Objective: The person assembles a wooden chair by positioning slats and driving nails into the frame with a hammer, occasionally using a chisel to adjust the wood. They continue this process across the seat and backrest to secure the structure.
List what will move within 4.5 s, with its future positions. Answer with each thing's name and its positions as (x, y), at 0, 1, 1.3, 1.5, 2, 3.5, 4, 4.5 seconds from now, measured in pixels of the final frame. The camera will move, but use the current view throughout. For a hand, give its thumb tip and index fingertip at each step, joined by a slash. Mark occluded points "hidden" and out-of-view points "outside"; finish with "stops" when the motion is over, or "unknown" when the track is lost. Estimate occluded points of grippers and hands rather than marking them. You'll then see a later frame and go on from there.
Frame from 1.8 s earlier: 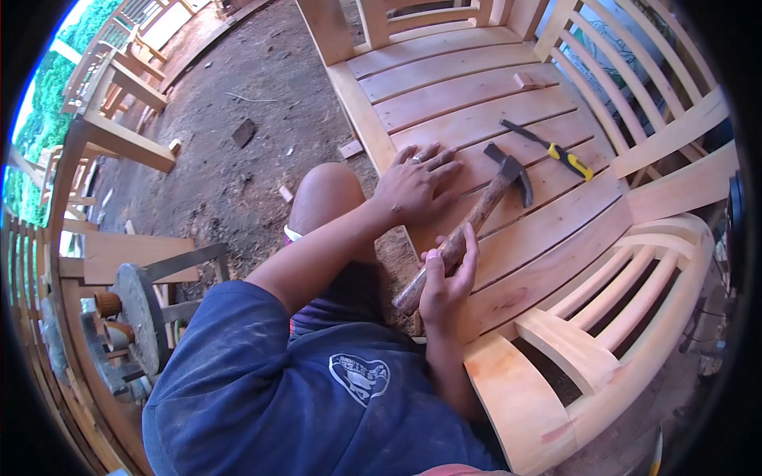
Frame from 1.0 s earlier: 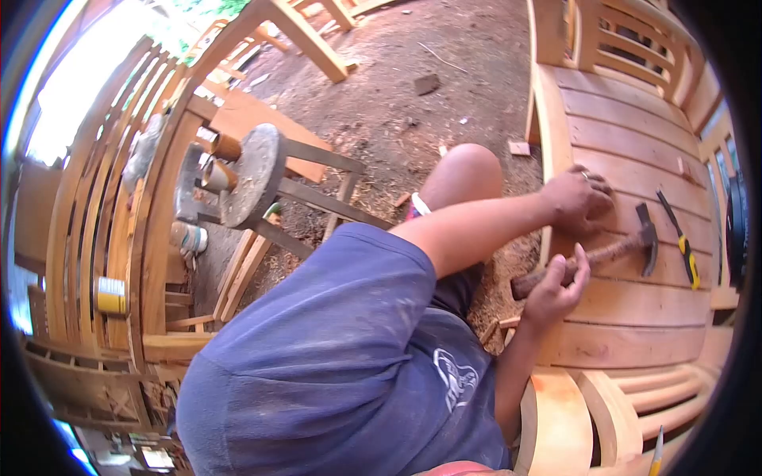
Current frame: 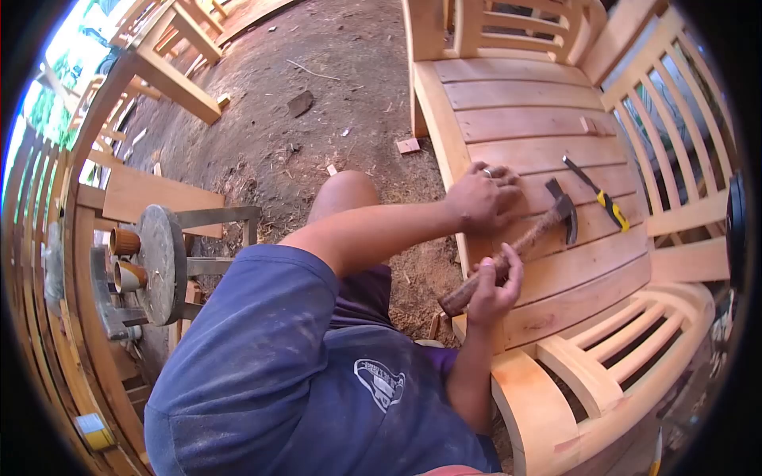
claw hammer with wooden handle: (519, 248) (531, 255) (528, 259) (530, 262) (531, 266) (531, 262) (533, 262) (529, 256)
left hand: (513, 218)/(515, 195) (47, 213)/(46, 219) (53, 264)/(52, 274) (55, 259)/(53, 261) (59, 266)/(56, 278) (45, 275)/(45, 278) (40, 244)/(41, 241) (317, 45)/(324, 47)
right hand: (488, 261)/(503, 245) (522, 251)/(547, 243) (518, 252)/(547, 245) (521, 255)/(547, 249) (527, 253)/(549, 245) (522, 253)/(549, 246) (523, 254)/(548, 247) (502, 274)/(537, 261)

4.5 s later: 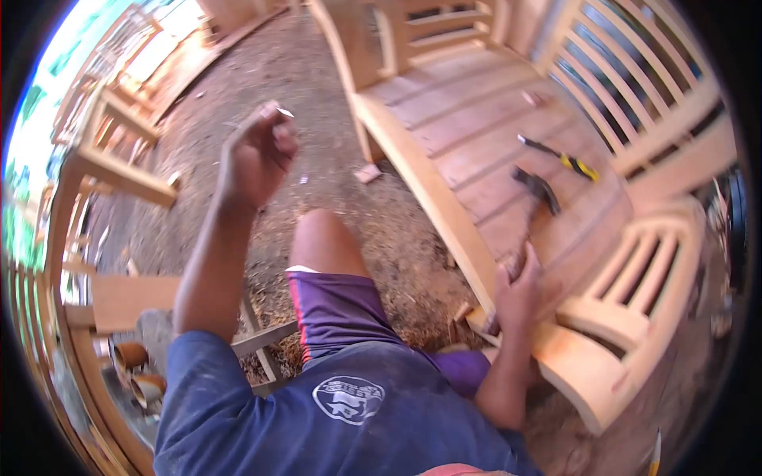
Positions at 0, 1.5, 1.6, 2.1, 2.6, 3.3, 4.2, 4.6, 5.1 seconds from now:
claw hammer with wooden handle: (523, 242) (526, 235) (526, 235) (519, 230) (519, 233) (449, 139) (401, 88) (400, 100) (390, 94)
small metal nail: (286, 113) (494, 278) (495, 275) (423, 154) (370, 85) (372, 83) (373, 87) hidden hidden
left hand: (266, 110)/(274, 110) (481, 274)/(484, 272) (485, 284)/(492, 279) (405, 135)/(408, 144) (369, 87)/(366, 87) (372, 86)/(371, 83) (375, 92)/(365, 87) (385, 101)/(361, 116) (385, 97)/(364, 113)
right hand: (504, 267)/(531, 244) (500, 292)/(506, 279) (502, 285)/(507, 271) (495, 247)/(525, 228) (497, 232)/(508, 231) (421, 146)/(446, 124) (383, 96)/(403, 71) (390, 103)/(403, 75) (380, 94)/(396, 67)

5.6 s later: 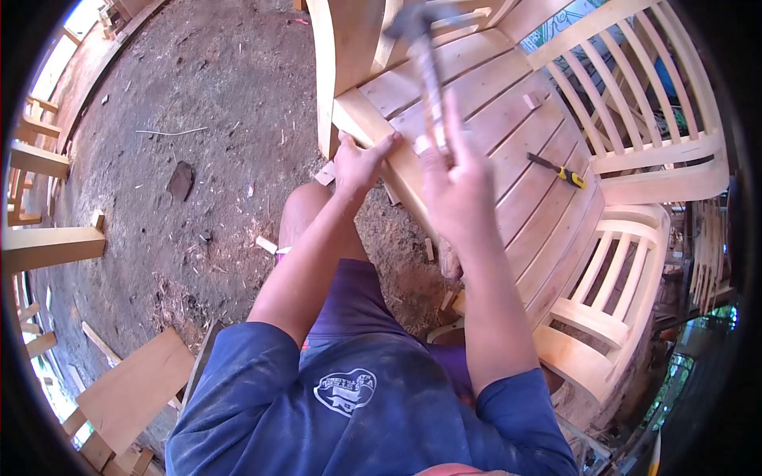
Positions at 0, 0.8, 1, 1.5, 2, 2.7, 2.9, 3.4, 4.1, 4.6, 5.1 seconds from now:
claw hammer with wooden handle: (438, 125) (410, 145) (445, 118) (416, 132) (449, 125) (421, 166) (444, 149) (472, 200) (460, 235) (499, 237) (487, 242)
small metal nail: hidden hidden hidden hidden hidden hidden hidden hidden hidden (452, 261) (400, 115)
left hand: (398, 138)/(359, 137) (396, 135)/(361, 136) (397, 137)/(363, 139) (395, 138)/(362, 140) (393, 139)/(365, 138) (389, 143)/(371, 139) (391, 140)/(369, 138) (375, 109)/(351, 127) (456, 259)/(453, 220) (447, 265)/(454, 260) (391, 116)/(388, 112)
right hand: (431, 146)/(455, 98) (409, 161)/(429, 117) (423, 143)/(460, 94) (407, 150)/(427, 101) (437, 154)/(465, 108) (423, 178)/(442, 135) (433, 171)/(458, 124) (455, 223)/(476, 187) (435, 272)/(441, 259) (455, 267)/(460, 261) (451, 267)/(462, 249)

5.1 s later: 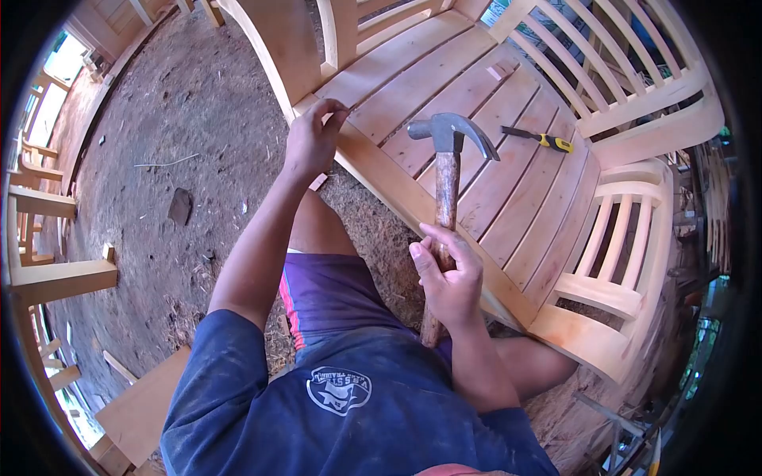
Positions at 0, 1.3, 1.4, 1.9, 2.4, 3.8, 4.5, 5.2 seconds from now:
claw hammer with wooden handle: (445, 217) (421, 127) (410, 155) (414, 158) (413, 156) (407, 145) (425, 156) (466, 154)
left hand: (341, 112)/(340, 109) (352, 117)/(353, 111) (351, 120)/(351, 112) (306, 141)/(342, 142) (303, 132)/(341, 114) (304, 136)/(340, 121) (305, 137)/(341, 123) (308, 140)/(344, 127)
right hand: (414, 248)/(423, 229) (409, 159)/(422, 104) (408, 170)/(414, 127) (410, 167)/(419, 127) (409, 156)/(420, 117) (399, 170)/(415, 130) (413, 175)/(433, 138) (425, 187)/(453, 145)

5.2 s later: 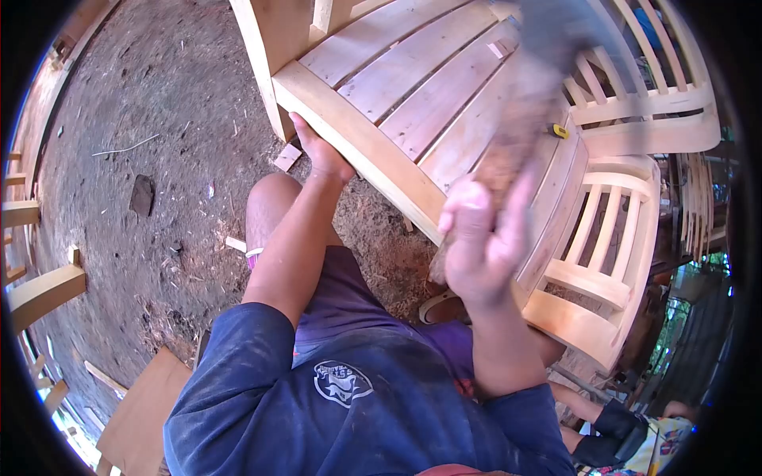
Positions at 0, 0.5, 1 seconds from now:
claw hammer with wooden handle: (506, 155) (421, 178) (515, 215)
left hand: (288, 116)/(328, 100) (288, 118)/(328, 101) (346, 118)/(335, 87)
right hand: (457, 189)/(488, 141) (424, 193)/(443, 144) (500, 223)/(513, 200)

